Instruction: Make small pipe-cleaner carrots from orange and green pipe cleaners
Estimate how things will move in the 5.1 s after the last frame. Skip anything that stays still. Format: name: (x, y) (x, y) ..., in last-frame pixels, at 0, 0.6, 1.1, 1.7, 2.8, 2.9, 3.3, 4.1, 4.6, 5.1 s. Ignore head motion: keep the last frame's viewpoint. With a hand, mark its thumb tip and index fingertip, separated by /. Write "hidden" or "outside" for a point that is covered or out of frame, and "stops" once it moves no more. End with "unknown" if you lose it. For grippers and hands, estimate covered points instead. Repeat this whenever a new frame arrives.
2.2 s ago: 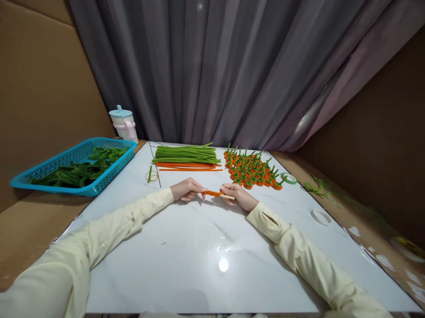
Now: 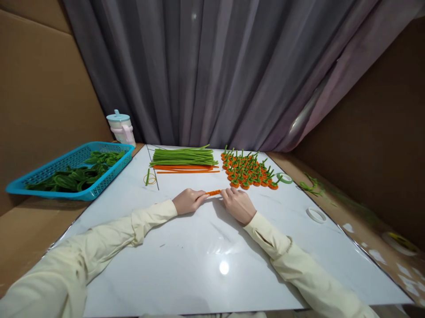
coiled orange pipe cleaner: (213, 193) (214, 198) (215, 202) (214, 205) (215, 171) (218, 172) (220, 168) (221, 173) (223, 178) (224, 179)
wooden stick: (216, 193) (216, 198) (217, 202) (217, 206) (215, 171) (218, 172) (220, 167) stops
left hand: (206, 196)/(207, 199) (206, 200)/(206, 206) (206, 201)/(204, 207) (204, 203)/(205, 200) (213, 145)/(221, 155) (219, 145)/(226, 157) (220, 145)/(225, 152) (224, 159)/(227, 166) (226, 172)/(228, 182) (227, 171)/(227, 183)
right hand: (224, 196)/(222, 197) (220, 193)/(219, 191) (217, 197)/(222, 202) (216, 201)/(219, 207) (214, 179)/(214, 178) (216, 180)/(217, 179) (221, 176)/(221, 176) stops

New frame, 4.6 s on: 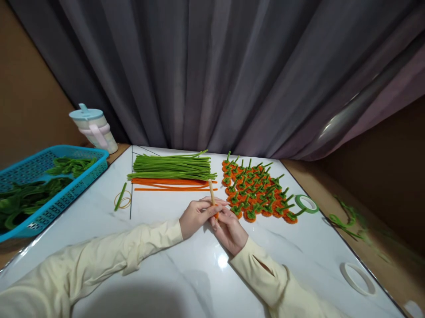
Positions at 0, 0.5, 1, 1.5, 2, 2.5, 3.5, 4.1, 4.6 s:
wooden stick: (214, 202) (215, 199) (218, 203) (221, 211) (218, 198) (217, 196) (214, 194) (216, 196) (216, 196)
left hand: (221, 207)/(222, 220) (222, 204)/(220, 222) (225, 212)/(229, 218) (225, 223)/(231, 224) (223, 203)/(232, 207) (220, 196)/(225, 203) (216, 192)/(224, 194) (220, 195)/(226, 193) (221, 196)/(226, 199)
right hand: (214, 212)/(214, 209) (214, 211)/(213, 208) (212, 216)/(215, 213) (212, 219)/(213, 212) (212, 213)/(215, 212) (213, 213)/(218, 211) (219, 199)/(209, 207) stops

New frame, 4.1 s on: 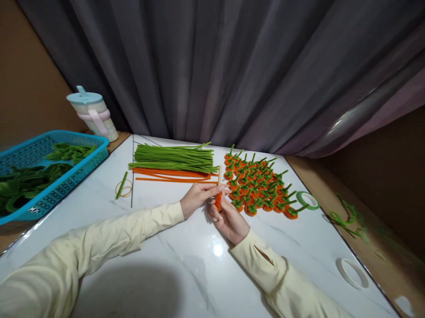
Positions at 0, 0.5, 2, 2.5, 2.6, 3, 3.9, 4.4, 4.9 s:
right hand: (219, 193)/(214, 203) (220, 193)/(217, 204) (219, 196)/(217, 202) (212, 201)/(215, 206) (212, 201)/(214, 207) (211, 201)/(210, 204) (212, 204)/(202, 205) (212, 205)/(211, 211) (214, 205)/(213, 210)

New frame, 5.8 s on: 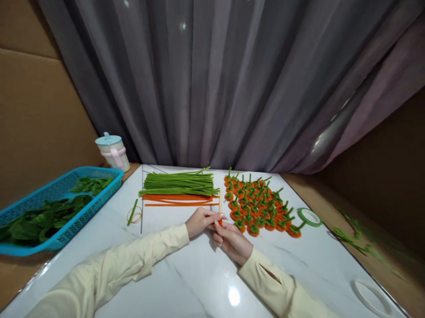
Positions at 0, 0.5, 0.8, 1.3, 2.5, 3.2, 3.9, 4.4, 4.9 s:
coiled orange pipe cleaner: (220, 223) (219, 220) (220, 225) (220, 225) (213, 207) (204, 221) (198, 257) (179, 265) (174, 260)
wooden stick: (220, 212) (220, 210) (220, 215) (219, 215) (212, 199) (207, 212) (208, 253) (255, 253) (231, 252)
left hand: (225, 215)/(227, 219) (223, 213)/(227, 217) (223, 217)/(227, 224) (222, 217)/(226, 226) (222, 219)/(223, 219) (216, 199)/(216, 206) (224, 252)/(211, 255) (203, 253)/(189, 272) (195, 261)/(195, 271)
right hand: (216, 223)/(211, 226) (217, 221)/(211, 229) (217, 224)/(212, 231) (216, 222)/(214, 232) (214, 222)/(207, 232) (222, 215)/(208, 223) (227, 222)/(243, 251) (267, 238)/(289, 274) (236, 254)/(244, 260)

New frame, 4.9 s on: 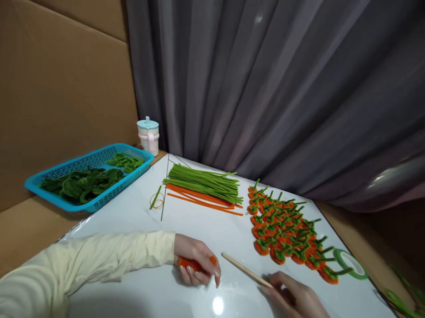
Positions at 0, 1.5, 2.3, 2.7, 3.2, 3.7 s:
coiled orange pipe cleaner: (196, 263) (197, 260) (216, 259) (230, 261) (230, 262) (228, 265)
wooden stick: (251, 274) (211, 228) stops
straight orange pipe cleaner: hidden (200, 177) (269, 224) (339, 271) (307, 270) (290, 218)
left hand: (218, 273)/(217, 285) (220, 239)/(223, 277) (240, 251)/(228, 269) (251, 257)/(234, 265) (253, 257)/(234, 264) (256, 265)/(232, 267)
right hand: (258, 279)/(264, 288) (202, 177)/(198, 178) unknown

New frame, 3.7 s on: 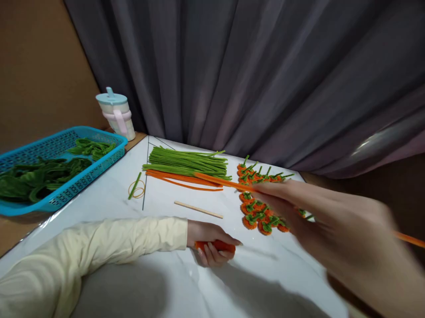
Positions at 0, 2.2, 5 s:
coiled orange pipe cleaner: (215, 246) (213, 234) (220, 241)
straight orange pipe cleaner: (282, 196) (165, 189) (165, 189)
long green pipe cleaner: hidden (319, 266) (267, 240)
left hand: (244, 242)/(219, 249) (236, 229)/(215, 238) (237, 224)/(234, 252)
right hand: (281, 202)/(256, 192) (368, 275)/(319, 256) unknown

